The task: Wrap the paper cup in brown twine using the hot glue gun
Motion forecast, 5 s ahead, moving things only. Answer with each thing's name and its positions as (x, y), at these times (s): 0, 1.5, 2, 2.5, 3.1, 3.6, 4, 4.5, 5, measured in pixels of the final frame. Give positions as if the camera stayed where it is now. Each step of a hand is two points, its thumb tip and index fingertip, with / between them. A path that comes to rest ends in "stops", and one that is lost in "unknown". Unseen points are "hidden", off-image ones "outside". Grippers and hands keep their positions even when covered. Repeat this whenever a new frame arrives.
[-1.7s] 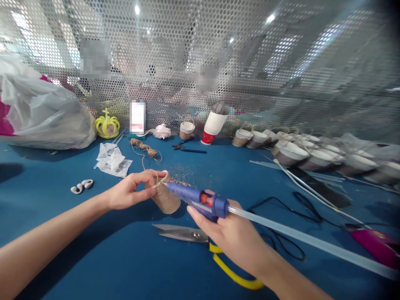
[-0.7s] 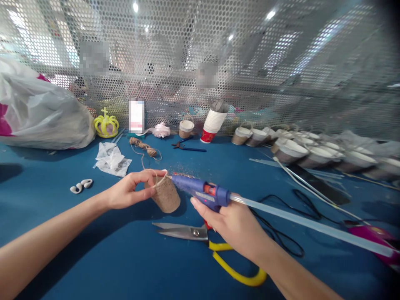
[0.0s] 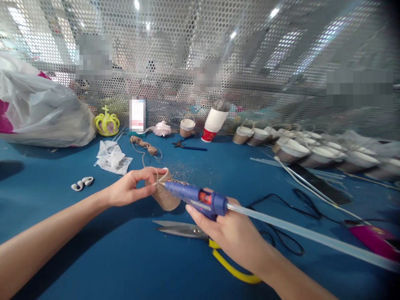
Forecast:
twine-wrapped paper cup: (166, 195) (167, 194) (167, 195) (166, 194) (167, 203) (166, 206) (166, 209) (166, 208) (165, 204)
blue hot glue gun: (200, 199) (201, 163) hidden hidden (204, 167) stops
left hand: (157, 187)/(150, 192) (160, 193)/(151, 197) (159, 195)/(153, 201) (158, 190)/(153, 195) (158, 190)/(151, 198) (156, 192)/(152, 199) (152, 192)/(151, 199) (150, 192)/(150, 199) (152, 192)/(156, 197)
right hand: (189, 205)/(196, 213) (199, 167)/(203, 175) (164, 163)/(170, 169) (167, 164)/(166, 160) (181, 174)/(178, 177) (180, 178)/(176, 181) (179, 178)/(171, 179) (181, 174)/(170, 173) (174, 181)/(169, 184)

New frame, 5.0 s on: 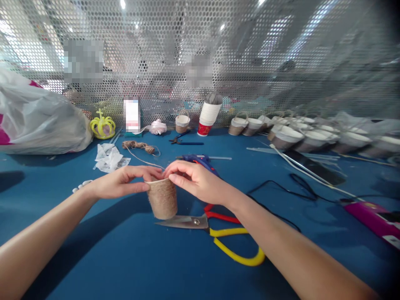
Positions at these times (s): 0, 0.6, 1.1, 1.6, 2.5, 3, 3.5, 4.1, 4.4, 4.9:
twine-wrapped paper cup: (162, 198) (157, 192) (156, 193) (157, 192) (159, 191) (158, 189) (159, 184) stops
blue hot glue gun: (199, 160) (199, 160) (199, 160) (199, 160) hidden hidden (197, 160) (201, 176) (198, 183) (195, 184)
left hand: (150, 188)/(154, 193) (160, 189)/(158, 184) (155, 184)/(154, 187) (154, 185)/(154, 190) (155, 183)/(155, 188) (155, 178)/(152, 183) (155, 174)/(151, 180) (154, 176)/(151, 181) stops
right hand: (170, 176)/(165, 179) (165, 181)/(162, 182) (162, 183)/(159, 181) (171, 175)/(159, 172) (154, 165)/(167, 168) (160, 149)/(160, 154) (196, 158)/(196, 156) (192, 187)/(192, 191) (188, 191)/(194, 199) (188, 194)/(190, 195)

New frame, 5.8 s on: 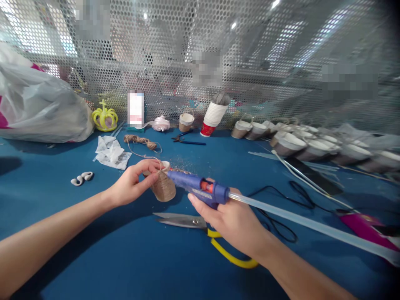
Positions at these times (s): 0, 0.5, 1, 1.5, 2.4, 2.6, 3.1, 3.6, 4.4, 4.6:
blue hot glue gun: (201, 185) (203, 181) (203, 180) (204, 179) (205, 177) (204, 175) (205, 174) (205, 175) stops
left hand: (158, 174)/(158, 179) (157, 174)/(154, 181) (156, 174)/(152, 181) (157, 174)/(152, 181) stops
right hand: (192, 194)/(201, 207) (193, 192)/(202, 207) (195, 189)/(202, 205) (196, 188)/(201, 202) (195, 187)/(203, 202) (195, 184)/(202, 198) (196, 184)/(201, 198) (196, 185)/(202, 198) (196, 188)/(203, 201) (196, 189)/(203, 202)

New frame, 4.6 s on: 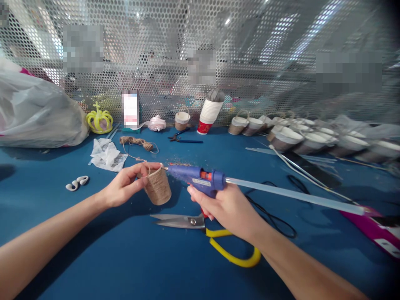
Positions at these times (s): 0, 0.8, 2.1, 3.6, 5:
blue hot glue gun: (200, 178) (197, 184) (197, 183) (200, 154) hidden
right hand: (190, 189)/(198, 201) (187, 194)/(197, 210) (187, 194)/(194, 206) (194, 159)/(198, 165) (178, 162)/(175, 158)

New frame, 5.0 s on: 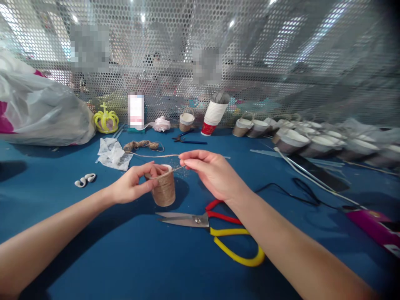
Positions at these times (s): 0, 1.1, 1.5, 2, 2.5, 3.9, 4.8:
twine-wrapped paper cup: (163, 187) (165, 192) (167, 195) (167, 194) (165, 197) (158, 186) (165, 182)
left hand: (159, 181)/(154, 186) (160, 181)/(154, 187) (160, 182)/(154, 189) (157, 180)/(154, 186) (155, 181)/(156, 185) (159, 176)/(154, 179) (159, 175)/(154, 177)
right hand: (184, 162)/(182, 157) (182, 167)/(179, 164) (179, 169)/(175, 167) (178, 167)/(173, 170) (179, 172)/(169, 175) (172, 173)/(166, 173) (200, 166)/(203, 166)

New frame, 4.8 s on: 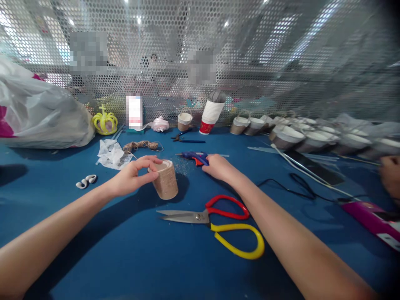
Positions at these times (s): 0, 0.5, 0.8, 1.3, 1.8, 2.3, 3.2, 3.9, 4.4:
blue hot glue gun: (198, 158) (202, 144) (204, 164) (195, 173) (198, 176) (198, 180) (201, 178) (202, 173) (204, 172)
right hand: (199, 164)/(202, 165) (196, 161)/(199, 163) (198, 180)/(193, 180) (189, 184)/(188, 188) (190, 185)/(202, 200) (191, 186)/(189, 189) (194, 185)/(199, 193) (195, 183)/(211, 197) (196, 182)/(209, 197)

